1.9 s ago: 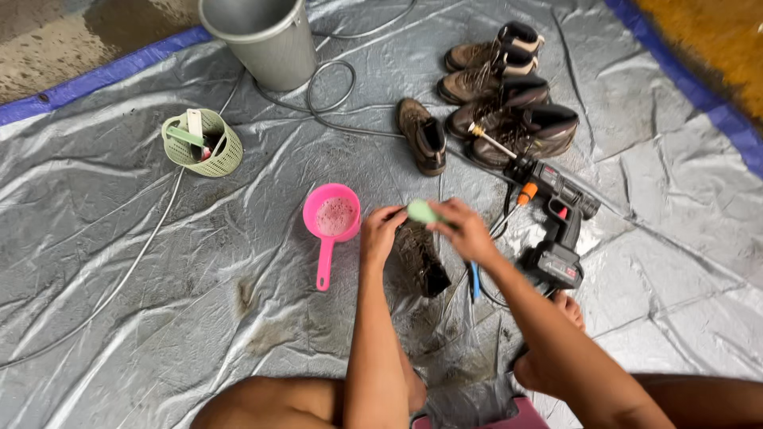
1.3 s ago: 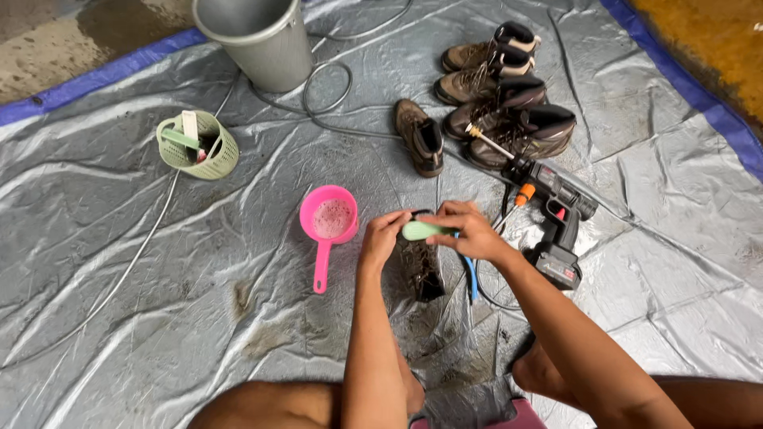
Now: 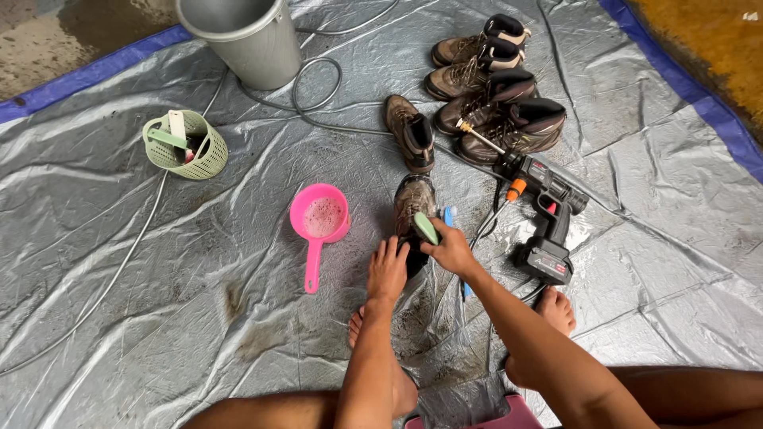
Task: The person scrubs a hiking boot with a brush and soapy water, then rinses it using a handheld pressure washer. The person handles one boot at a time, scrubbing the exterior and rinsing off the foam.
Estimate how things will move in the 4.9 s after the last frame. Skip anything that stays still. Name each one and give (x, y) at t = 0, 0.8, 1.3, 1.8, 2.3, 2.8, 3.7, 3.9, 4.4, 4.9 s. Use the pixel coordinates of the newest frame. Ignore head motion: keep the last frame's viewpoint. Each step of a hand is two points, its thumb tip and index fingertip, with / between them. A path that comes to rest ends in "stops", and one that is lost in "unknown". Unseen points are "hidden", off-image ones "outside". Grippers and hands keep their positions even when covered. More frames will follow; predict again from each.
brown hiking boot: (412, 217) (436, 229) (432, 232) (417, 231) (410, 228) (396, 211) (413, 203) (417, 204) (415, 223) (423, 226)
light green scrub brush: (426, 229) (446, 239) (445, 240) (434, 239) (433, 244) (400, 249) (401, 222) (413, 215) (412, 233) (426, 234)
left hand: (403, 261)/(407, 243) (413, 254)/(422, 244) (423, 253)/(427, 247) (407, 253)/(412, 226) (395, 262)/(395, 232) (389, 249)/(386, 225) (402, 242)/(404, 225) (407, 242)/(408, 226) (394, 246)/(399, 225) (405, 238)/(407, 234)
right hand: (417, 247)/(419, 221) (433, 258)/(438, 246) (432, 259)/(437, 249) (424, 253)/(430, 246) (428, 259)/(427, 244) (410, 259)/(398, 238) (414, 235)/(413, 231) (424, 226)/(415, 212) (417, 244)/(410, 231) (436, 245)/(429, 230)

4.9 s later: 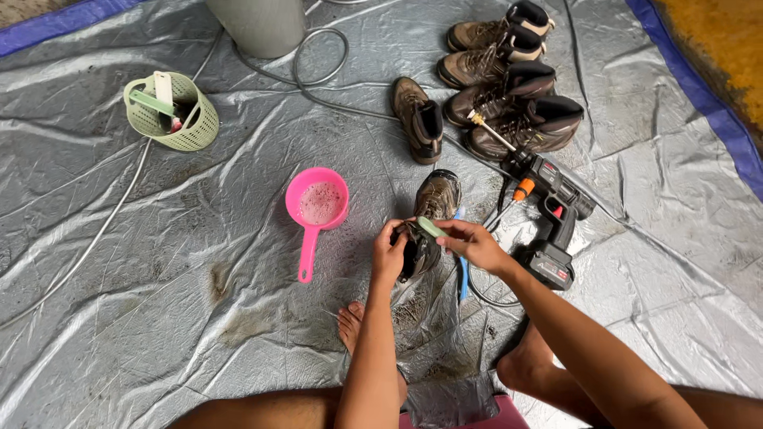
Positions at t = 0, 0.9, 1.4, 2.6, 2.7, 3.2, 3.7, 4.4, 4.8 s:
brown hiking boot: (429, 220) (419, 255) (425, 253) (434, 266) (436, 269) (436, 269) (437, 257) (434, 270) (432, 257)
light green scrub brush: (432, 229) (421, 229) (450, 220) (424, 218) (427, 219) (425, 248) (410, 269) (424, 242) (415, 256)
left hand: (409, 232)/(412, 227) (400, 239)/(401, 235) (410, 237)/(406, 234) (414, 252)/(400, 231) (427, 268)/(410, 250) (423, 264)/(404, 265) (419, 279)/(402, 286) (418, 278)/(400, 284) (424, 271)/(397, 274)
right hand: (440, 241)/(435, 225) (429, 248)/(433, 237) (455, 236)/(454, 222) (426, 233)/(426, 218) (433, 230)/(434, 216) (437, 262)/(432, 252) (421, 285)/(419, 271) (434, 267)/(435, 245) (420, 274)/(424, 260)

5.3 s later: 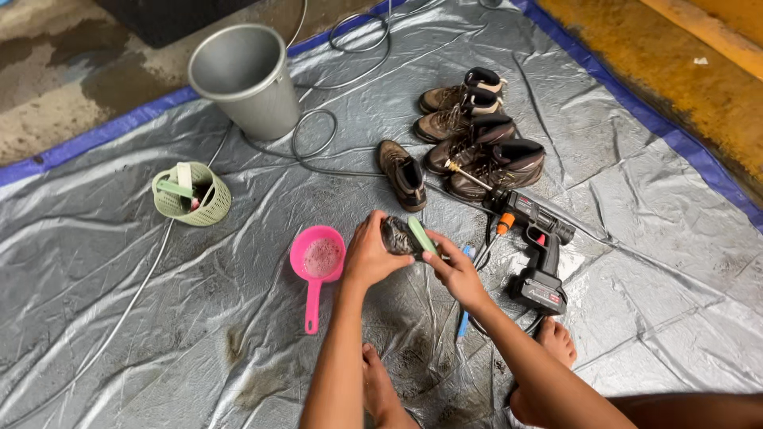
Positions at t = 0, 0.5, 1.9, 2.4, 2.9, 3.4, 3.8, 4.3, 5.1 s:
brown hiking boot: (399, 236) (413, 265) (392, 271) (373, 280) (346, 281) (364, 277) (428, 265) (421, 266) (414, 275)
light green scrub brush: (421, 236) (394, 272) (410, 248) (330, 255) (331, 260) (350, 242) (409, 274) (418, 254) (454, 269)
left hand: (413, 264)/(388, 222) (394, 296)/(394, 252) (395, 295)/(382, 257) (373, 307)/(354, 279) (358, 303)/(330, 280) (373, 299)/(346, 271) (414, 297)/(401, 260) (411, 299)/(398, 256) (396, 305)/(391, 265)
right hand: (425, 254)/(424, 231) (401, 288)/(396, 267) (408, 254)/(416, 248) (338, 265)/(336, 250) (338, 260)/(344, 261) (361, 253)/(360, 242) (413, 291)/(414, 270) (421, 271)/(421, 254) (449, 289)/(453, 273)

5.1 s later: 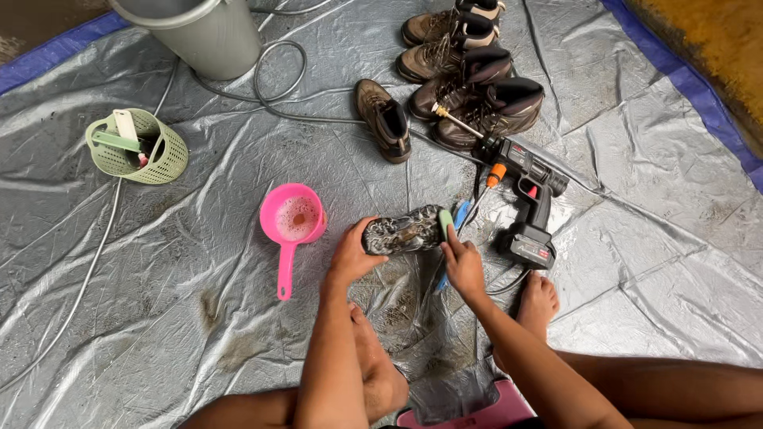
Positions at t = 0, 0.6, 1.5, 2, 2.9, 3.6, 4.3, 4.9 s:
light green scrub brush: (446, 223) (437, 214) (377, 233) (364, 213) (369, 235) (382, 237) (377, 244) (384, 224)
left hand: (385, 264)/(378, 221) (386, 259)/(367, 218) (382, 257)/(371, 220) (377, 247)/(371, 228) (382, 253)/(371, 227) (386, 255)/(365, 214) stops
right hand: (441, 244)/(445, 227) (431, 234)/(434, 216) (382, 258)/(378, 233) (367, 239)/(364, 216) (375, 260)/(372, 236) (407, 261)/(390, 238) (391, 271)/(380, 250) (392, 248)/(388, 229)

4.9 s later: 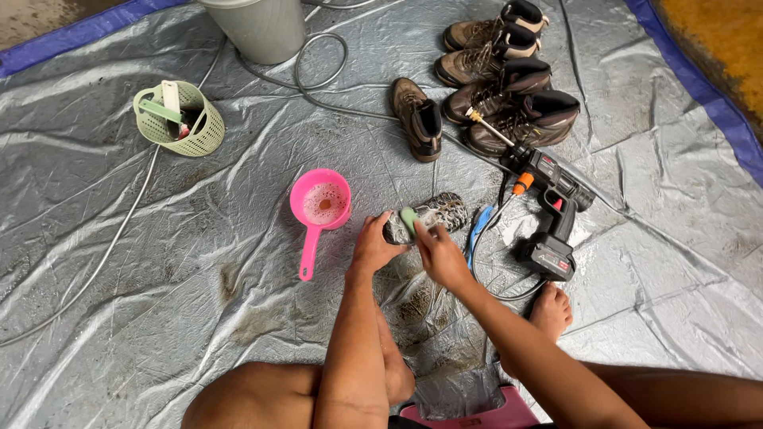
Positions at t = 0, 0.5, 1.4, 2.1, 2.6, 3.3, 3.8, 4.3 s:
light green scrub brush: (410, 220) (418, 220) (443, 215) (429, 202) (436, 214) (431, 220) (457, 217) (425, 208)
left hand: (410, 250)/(391, 211) (412, 253)/(393, 211) (419, 235)/(391, 204) (419, 220)/(386, 209) (421, 223)/(386, 209) (418, 239)/(396, 205) (421, 245)/(401, 204) (421, 245)/(403, 204)
right hand: (416, 245)/(413, 226) (425, 245)/(423, 226) (442, 238)/(447, 217) (423, 226)/(428, 203) (434, 239)/(437, 216) (437, 243)/(433, 223) (461, 235)/(460, 218) (429, 231)/(425, 212)

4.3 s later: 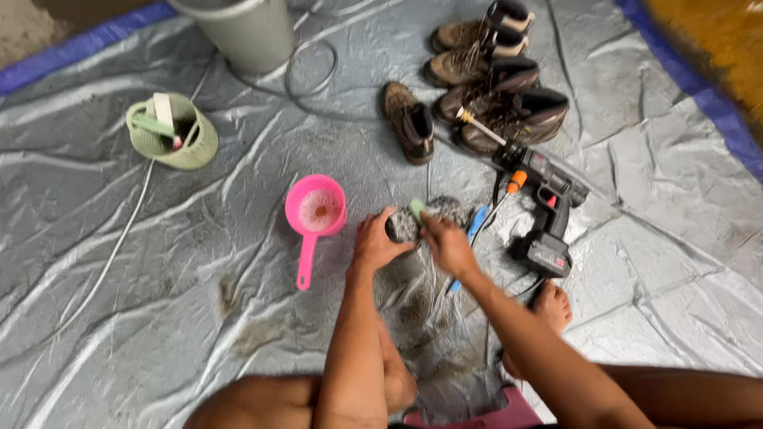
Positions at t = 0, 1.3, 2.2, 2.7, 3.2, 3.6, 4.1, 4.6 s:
brown hiking boot: (423, 220) (404, 209) (424, 214) (428, 224) (424, 230) (427, 234) (402, 232) (408, 240)
light green scrub brush: (418, 211) (403, 181) (427, 201) (402, 217) (437, 214) (436, 211) (414, 219) (405, 234)
left hand: (416, 248)/(396, 208) (406, 211)/(403, 199) (414, 238)/(412, 196) (401, 246)/(401, 206) (403, 253)/(404, 213) (406, 263)/(408, 223) (384, 269)/(389, 239) (399, 285)/(381, 243)
right hand: (424, 234)/(419, 215) (409, 207)/(405, 189) (431, 222)/(431, 198) (408, 238)/(406, 216) (435, 231)/(436, 212) (436, 226)/(435, 208) (427, 240)/(419, 230) (417, 254)/(414, 245)

